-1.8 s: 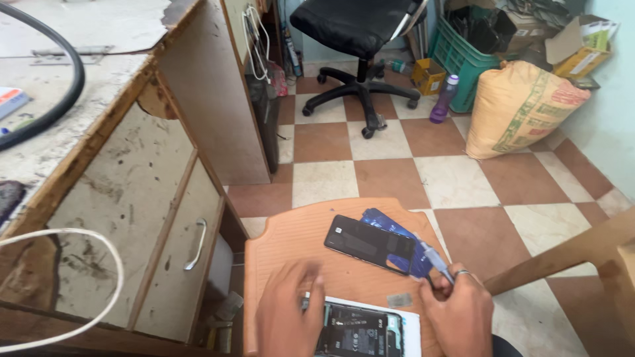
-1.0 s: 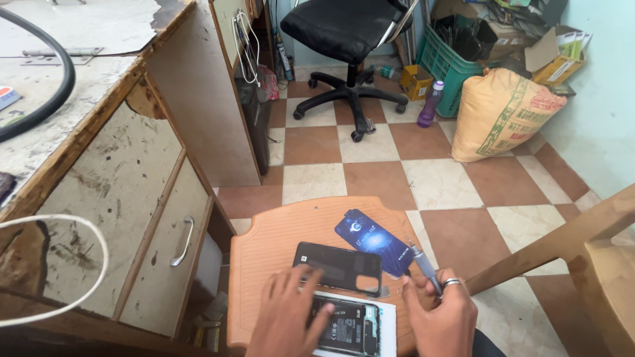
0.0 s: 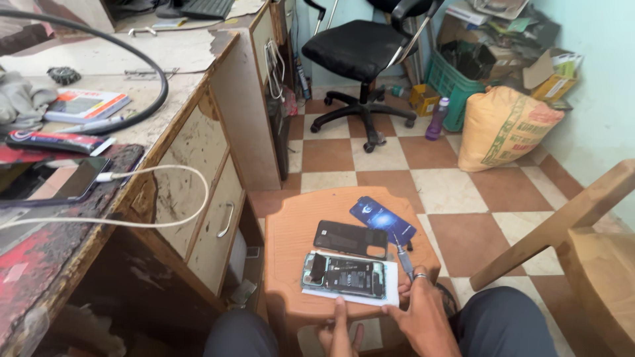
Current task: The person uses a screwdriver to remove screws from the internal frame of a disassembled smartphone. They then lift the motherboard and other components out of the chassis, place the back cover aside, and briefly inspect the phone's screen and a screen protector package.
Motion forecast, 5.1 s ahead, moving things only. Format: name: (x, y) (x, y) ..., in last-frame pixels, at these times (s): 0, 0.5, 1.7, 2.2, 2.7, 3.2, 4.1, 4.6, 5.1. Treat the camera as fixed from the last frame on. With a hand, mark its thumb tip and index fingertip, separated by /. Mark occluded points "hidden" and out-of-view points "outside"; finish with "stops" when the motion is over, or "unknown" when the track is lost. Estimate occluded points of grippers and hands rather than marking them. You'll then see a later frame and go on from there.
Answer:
silver precision screwdriver: (406, 264) (409, 277) (425, 274) (443, 288) (427, 326) (415, 323) (428, 310) (414, 274) (392, 283)
opened smartphone: (343, 276) (343, 276) (354, 328) (344, 329) (340, 332) (340, 321) (347, 324) stops
white paper sleeve: (350, 280) (350, 280) (350, 280) (350, 280) (362, 335) (351, 322) stops
orange plastic stool: (349, 250) (344, 270) (349, 286) stops
left hand: (339, 302)/(327, 307) (341, 321)/(329, 319) (369, 337)/(349, 294) (362, 344)/(337, 300) (332, 345)/(276, 302) (333, 347)/(279, 294) (343, 340)/(315, 286) (365, 341)/(335, 288) (378, 318)/(349, 287)
right hand: (381, 306)/(406, 280) (391, 333)/(412, 294) (427, 263)/(426, 269) (422, 290)/(441, 287) (412, 323)/(414, 314) (397, 306)/(403, 311) (415, 277)/(422, 298) (393, 269)/(419, 269) (379, 290)/(391, 271)

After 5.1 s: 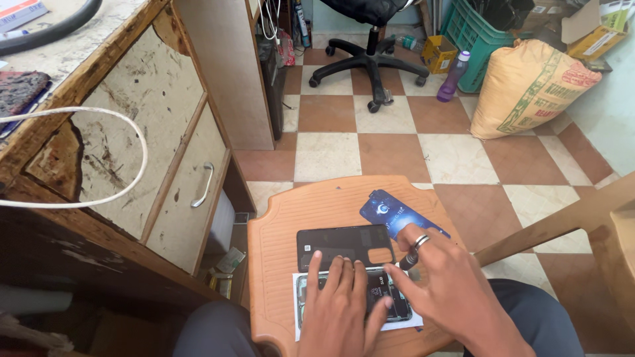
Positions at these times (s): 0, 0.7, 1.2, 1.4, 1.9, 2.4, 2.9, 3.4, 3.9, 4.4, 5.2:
silver precision screwdriver: (409, 261) (415, 264) (416, 265) (417, 265) (416, 264) (415, 264) (419, 258) stops
black phone back cover: (344, 247) (345, 237) (310, 210) (321, 226) (335, 241) (345, 247) stops
opened smartphone: (354, 298) (353, 302) (353, 302) (353, 302) (353, 302) (363, 315) (350, 300) stops
left hand: (388, 298)/(356, 262) (340, 241)/(332, 217) (311, 221)/(299, 195) (315, 238)/(308, 228) (334, 266)/(334, 248) (368, 324)/(347, 265) (342, 341)/(327, 267) (345, 335)/(326, 265) (341, 337)/(324, 263) (356, 333)/(327, 255) (330, 337)/(287, 249)
right hand: (393, 267)/(408, 248) (394, 262)/(407, 246) (397, 262)/(411, 249) (397, 263)/(410, 248) (398, 263)/(411, 247) (396, 260)/(410, 246) (394, 255)/(415, 246) (396, 263)/(406, 242) (406, 268)/(418, 243) (400, 263)/(416, 241) (411, 269)/(416, 240)

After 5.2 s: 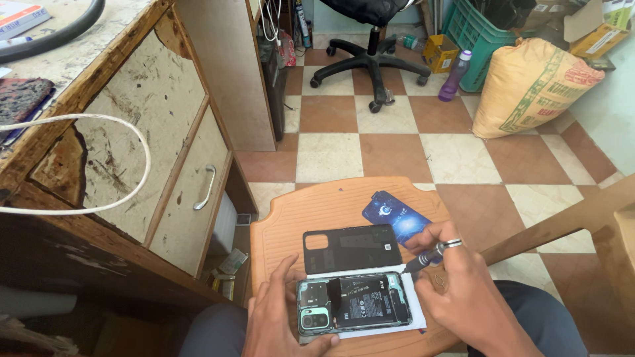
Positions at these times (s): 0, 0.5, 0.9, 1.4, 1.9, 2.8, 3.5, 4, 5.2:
silver precision screwdriver: (425, 259) (429, 257) (431, 261) (438, 259) (427, 251) (411, 254) (439, 269) (438, 272) (425, 274)
opened smartphone: (354, 302) (355, 302) (354, 303) (354, 303) (358, 299) (362, 299) stops
left hand: (337, 340)/(292, 251) (341, 339)/(294, 250) (337, 345)/(298, 254) (335, 346)/(300, 254) (340, 341)/(305, 257) (361, 260)/(360, 257) (348, 266)/(349, 260) (363, 299)/(367, 288) (368, 306)/(376, 292)
right hand: (417, 271)/(421, 241) (412, 267)/(423, 242) (410, 269)/(420, 236) (415, 260)/(429, 241) (412, 254)/(421, 231) (401, 258)/(411, 230) (421, 266)/(432, 237) (420, 268)/(425, 244) (415, 280)/(421, 263)

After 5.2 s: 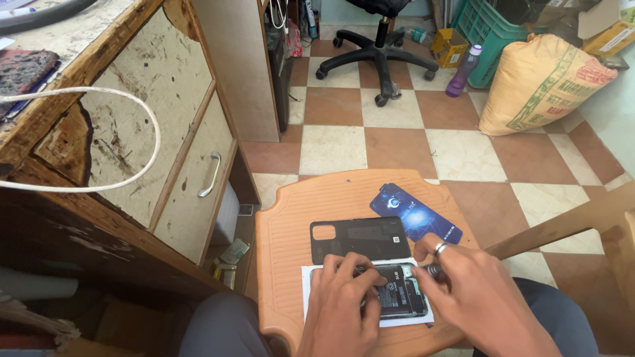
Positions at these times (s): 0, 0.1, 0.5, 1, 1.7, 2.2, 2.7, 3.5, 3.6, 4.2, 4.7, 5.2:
silver precision screwdriver: (432, 271) (428, 271) (437, 269) (450, 270) (462, 273) (454, 278) (444, 276) (441, 278) (449, 278) (451, 274) (457, 268) (460, 269)
left hand: (372, 300)/(382, 287) (379, 298)/(382, 284) (388, 301)/(381, 277) (397, 290)/(388, 276) (345, 252)/(345, 246) (351, 252)/(350, 245) (393, 300)/(388, 282) (394, 300)/(389, 285) (395, 300)/(390, 285) (396, 299)/(391, 279) (394, 280)/(396, 275) (395, 286)/(398, 275)
right hand: (421, 276)/(427, 259) (424, 282)/(419, 250) (428, 279)/(438, 251) (427, 275)/(438, 249) (442, 275)/(452, 254) (438, 278)/(446, 266) (433, 282)/(440, 264) (432, 291)/(435, 251) (440, 289)/(445, 264) (440, 283)/(450, 254) (440, 273)/(454, 245) (438, 276)/(452, 248)

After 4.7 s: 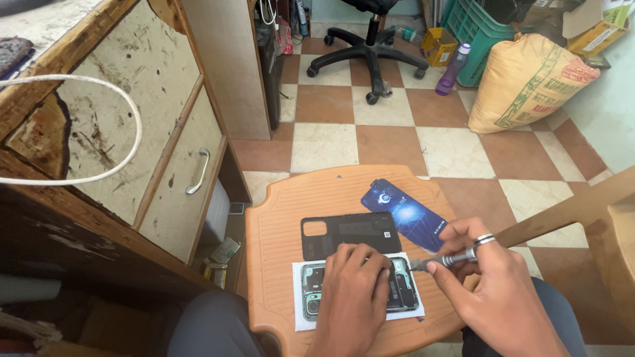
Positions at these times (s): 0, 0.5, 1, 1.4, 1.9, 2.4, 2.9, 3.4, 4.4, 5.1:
silver precision screwdriver: (449, 260) (451, 261) (454, 260) (452, 258) (459, 274) (458, 273) (455, 273) (437, 279) (430, 280) (438, 279)
left hand: (386, 274)/(388, 269) (387, 279)/(390, 269) (392, 284)/(390, 268) (395, 277)/(394, 262) (339, 245)/(339, 235) (341, 245)/(341, 231) (332, 253)/(339, 247) (325, 277)/(342, 272) (325, 289)/(340, 272) (346, 284)/(360, 267)
right hand: (431, 265)/(445, 237) (430, 268)/(443, 240) (434, 267)/(447, 238) (427, 260)/(445, 233) (437, 278)/(450, 253) (434, 278)/(446, 251) (434, 280)/(443, 247) (430, 292)/(423, 242) (426, 293)/(419, 267) (440, 294)/(428, 259)

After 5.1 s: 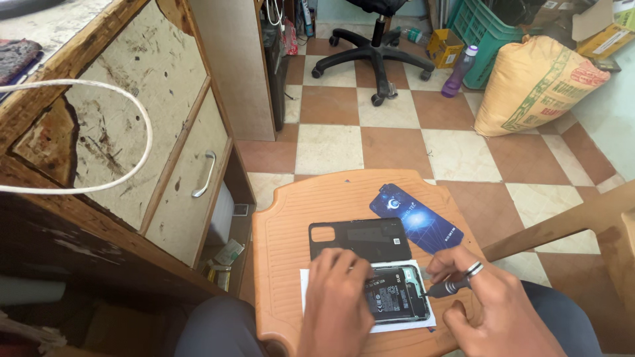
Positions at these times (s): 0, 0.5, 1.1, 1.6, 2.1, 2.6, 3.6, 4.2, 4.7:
silver precision screwdriver: (449, 287) (455, 286) (462, 285) (474, 283) (466, 292) (463, 295) (453, 307) (451, 305) (462, 303)
left hand: (354, 290)/(370, 274) (413, 313)/(416, 292) (415, 314)/(417, 292) (392, 284)/(393, 272) (352, 252)/(352, 242) (353, 254)/(351, 244) (352, 254)/(352, 246) stops
right hand: (451, 302)/(438, 266) (443, 293)/(450, 268) (443, 291)/(474, 277) (445, 282)/(481, 269) (445, 295)/(467, 279) (445, 305)/(457, 286) (429, 330)/(432, 283) (438, 315)/(435, 269) (442, 312)/(444, 269)

